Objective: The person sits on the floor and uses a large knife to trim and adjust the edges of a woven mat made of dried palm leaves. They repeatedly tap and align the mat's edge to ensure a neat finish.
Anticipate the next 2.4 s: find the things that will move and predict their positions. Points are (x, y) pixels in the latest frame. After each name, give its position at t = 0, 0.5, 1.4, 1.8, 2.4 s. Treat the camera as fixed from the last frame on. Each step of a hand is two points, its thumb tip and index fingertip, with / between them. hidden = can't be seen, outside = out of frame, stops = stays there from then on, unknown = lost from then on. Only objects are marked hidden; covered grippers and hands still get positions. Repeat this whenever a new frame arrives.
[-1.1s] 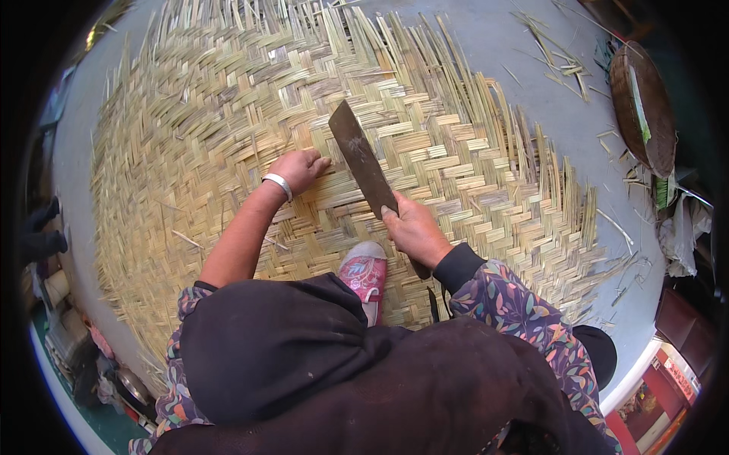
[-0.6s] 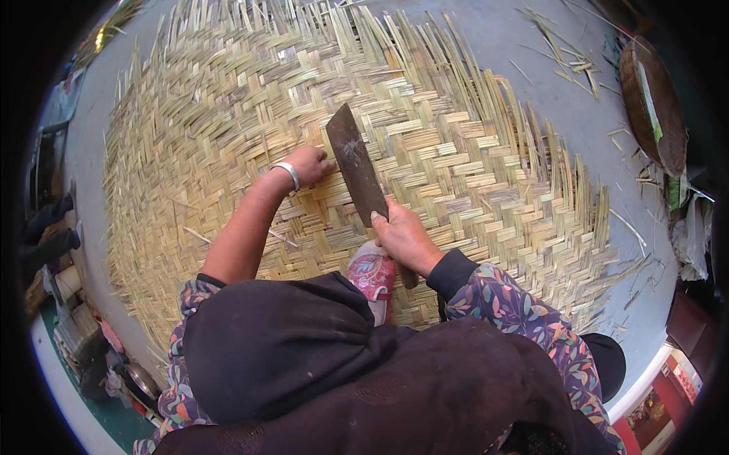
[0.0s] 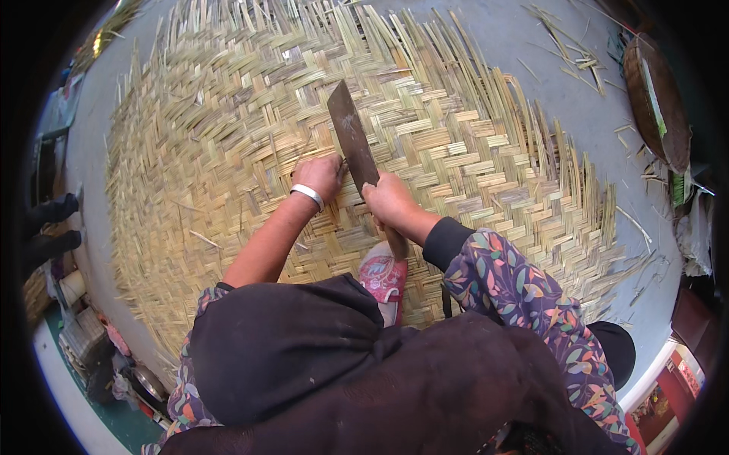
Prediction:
large broad-bladed knife: (360, 157) (368, 170) (364, 157) (367, 161) (359, 151)
right hand: (364, 190)/(367, 185) (373, 201)/(372, 201) (363, 186)/(364, 186) (366, 192)/(364, 193) (363, 183)/(365, 185)

